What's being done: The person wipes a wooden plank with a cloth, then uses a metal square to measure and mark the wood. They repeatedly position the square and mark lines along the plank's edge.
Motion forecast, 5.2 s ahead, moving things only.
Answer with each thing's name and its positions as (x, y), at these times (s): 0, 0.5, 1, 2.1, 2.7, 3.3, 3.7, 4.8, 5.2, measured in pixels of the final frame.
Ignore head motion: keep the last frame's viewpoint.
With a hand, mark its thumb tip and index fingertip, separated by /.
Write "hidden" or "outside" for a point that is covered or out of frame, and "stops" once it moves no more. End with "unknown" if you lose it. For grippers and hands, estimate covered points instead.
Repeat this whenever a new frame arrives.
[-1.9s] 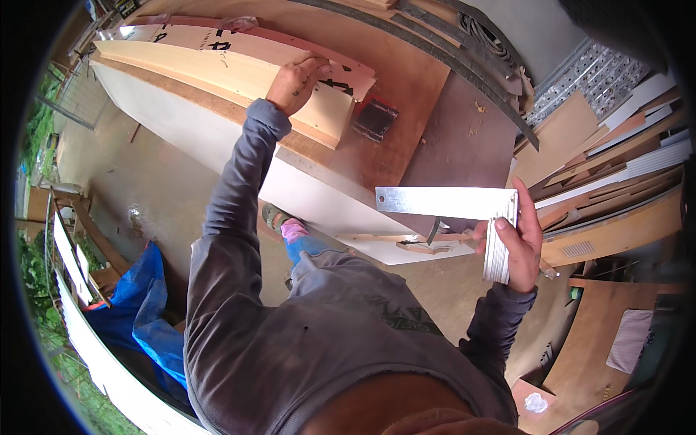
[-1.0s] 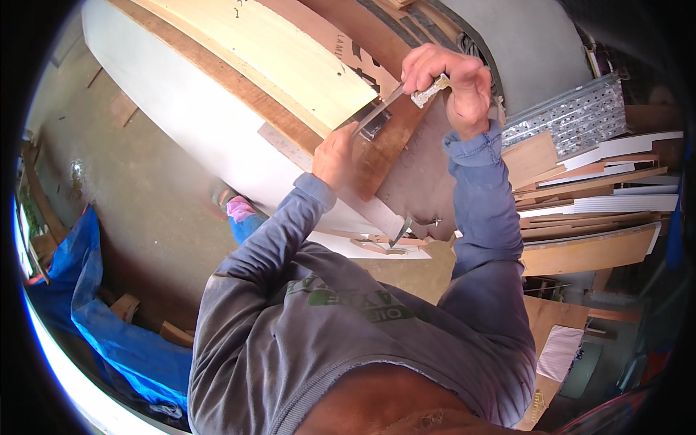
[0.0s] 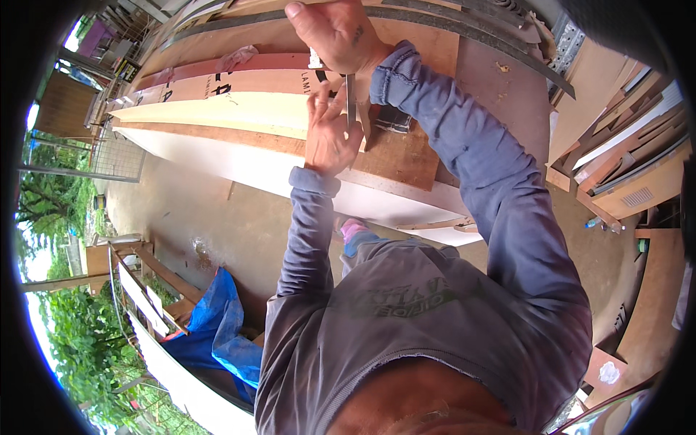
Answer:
metal try square: (350, 85) (350, 79) (342, 76) (331, 64) (340, 61) (323, 54) (339, 57) (353, 64) (402, 62)
left hand: (355, 125)/(351, 118) (361, 126)/(358, 114) (362, 125)/(360, 114) (371, 134)/(363, 132) (369, 134)/(360, 133) (371, 129)/(362, 123) (368, 128)/(359, 129) (364, 121)/(354, 127) (362, 131)/(350, 129)
right hand: (287, 15)/(293, 28) (278, 9)/(289, 40) (282, 9)/(285, 27) outside/(352, 31) (366, 2)/(361, 36) (338, 6)/(346, 41) outside/(357, 37) (349, 5)/(355, 43) outside/(412, 29)

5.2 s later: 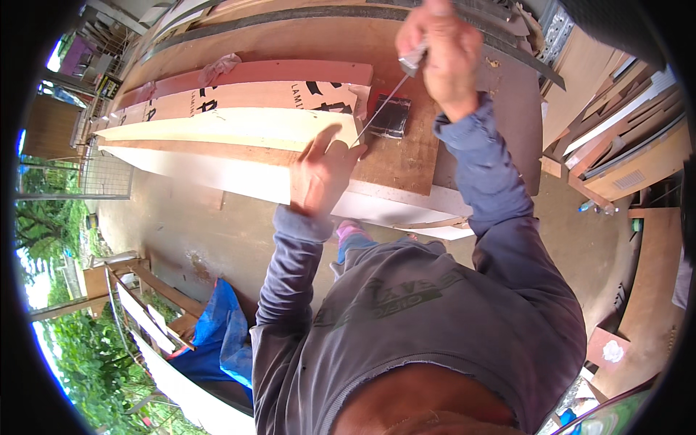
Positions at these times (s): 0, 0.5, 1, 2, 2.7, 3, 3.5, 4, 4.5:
metal try square: (402, 78) (478, 216) (484, 233) (355, 196) (300, 99) (303, 94) (307, 85) (305, 86) (315, 95)
left hand: (359, 146)/(346, 144) (367, 125)/(377, 98) (354, 88)/(347, 81) (401, 68)/(401, 82) (401, 92)/(391, 103) (397, 91)/(392, 102) (395, 94)/(394, 103) (396, 76)/(390, 84) (398, 82)/(391, 91)
right hand: (429, 9)/(411, 41) (500, 174)/(503, 161) (539, 205)/(533, 190) (437, 197)/(441, 174) (336, 24)/(341, 17) (330, 43)/(333, 35) (333, 41)/(335, 37) (327, 57)/(325, 49) (339, 46)/(339, 39)

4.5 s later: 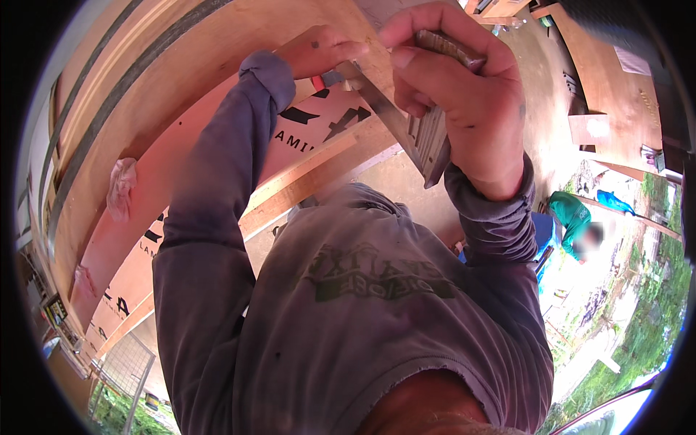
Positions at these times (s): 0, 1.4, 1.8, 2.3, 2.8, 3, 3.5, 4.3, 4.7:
metal try square: (413, 141) (453, 201) (472, 191) (461, 189) (452, 181) (449, 173) (436, 169) (462, 159) (483, 149)
left hand: (361, 47)/(343, 58) (361, 116)/(359, 108) (358, 111)/(359, 93) (344, 121)/(354, 119) (364, 113)/(358, 110) (335, 114)/(328, 109) (347, 126)/(353, 115) (433, 197)/(454, 195) (368, 171)/(370, 163)
right hand: (386, 53)/(373, 40) (485, 182)/(484, 177) (505, 179)/(503, 172) (483, 182)/(482, 178) (468, 180)/(470, 174) (472, 174)/(470, 171) (457, 166)/(455, 166) (442, 192)/(451, 183) (464, 173)/(469, 175)

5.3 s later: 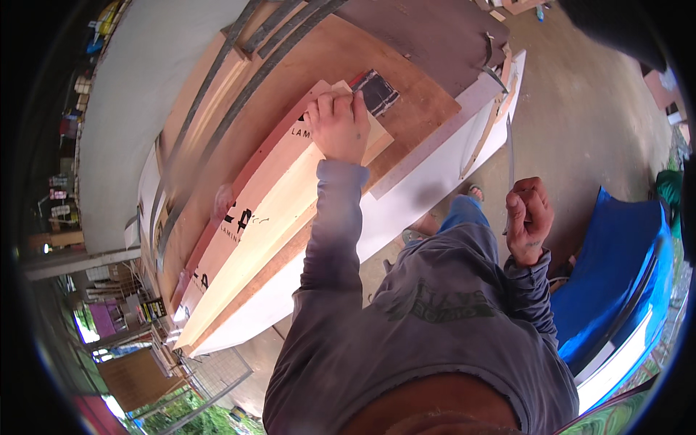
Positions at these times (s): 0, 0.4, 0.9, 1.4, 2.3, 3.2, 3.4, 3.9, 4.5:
metal try square: (511, 172) (510, 121) hidden hidden (484, 186) (296, 83) (296, 100) (283, 121) (270, 133)
left hand: (359, 97)/(350, 100) (340, 119)/(338, 112) (326, 128)/(325, 128) (340, 132)/(332, 113) (461, 218)/(436, 203) (419, 95)/(386, 100) (402, 95)/(387, 111) (389, 98)/(399, 123) (370, 102)/(385, 126)
right hand: (506, 192)/(512, 200) (522, 173)/(533, 164) (561, 177)/(554, 162) (554, 160)/(549, 152) (485, 85)/(487, 115) (264, 11)/(245, 19) (259, 55)/(252, 60) (250, 97)/(244, 93) (229, 113)/(224, 110)

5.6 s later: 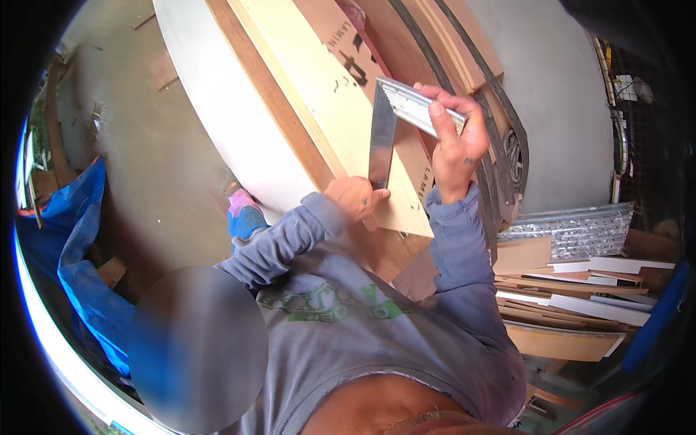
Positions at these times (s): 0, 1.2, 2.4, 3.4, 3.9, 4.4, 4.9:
metal try square: (386, 111) (391, 49) (388, 43) (384, 30) (369, 31) (388, 36) (373, 31)
left hand: (389, 194)/(363, 195) (415, 187)/(415, 153) (392, 161)/(407, 142) (397, 155)/(414, 143) (401, 156)/(412, 146) (417, 198)/(409, 154) (406, 198)/(407, 143)
right hand: (443, 105)/(449, 102) (438, 58)/(449, 53) (445, 58)/(455, 47) (437, 32)/(447, 25) (403, 20)/(408, 14) (436, 19)/(444, 14) (415, 37)/(428, 28)

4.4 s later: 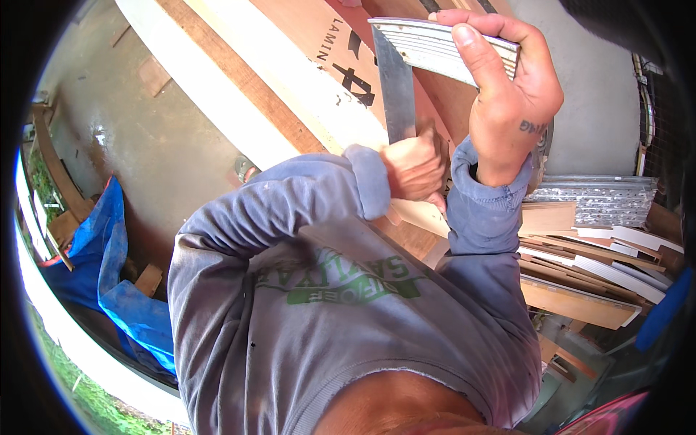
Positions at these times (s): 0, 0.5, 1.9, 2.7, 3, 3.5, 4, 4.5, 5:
metal try square: (396, 60) (374, 57) (400, 69) (387, 61) (376, 61) (362, 55) (351, 31) (339, 21) (329, 3)
left hand: (439, 206)/(429, 158) (427, 210)/(427, 149) (449, 225)/(466, 184) (443, 230)/(434, 183) (444, 227)/(448, 185) (447, 215)/(442, 172) (438, 187)/(412, 162) (439, 179)/(410, 156) (429, 172)/(398, 145)
right hand: (461, 32)/(471, 22) (433, 63)/(451, 49) (552, 87)/(500, 72) (530, 62)/(476, 56) (504, 51)/(451, 53) (502, 30)/(444, 32) outside/(447, 11) outside outside

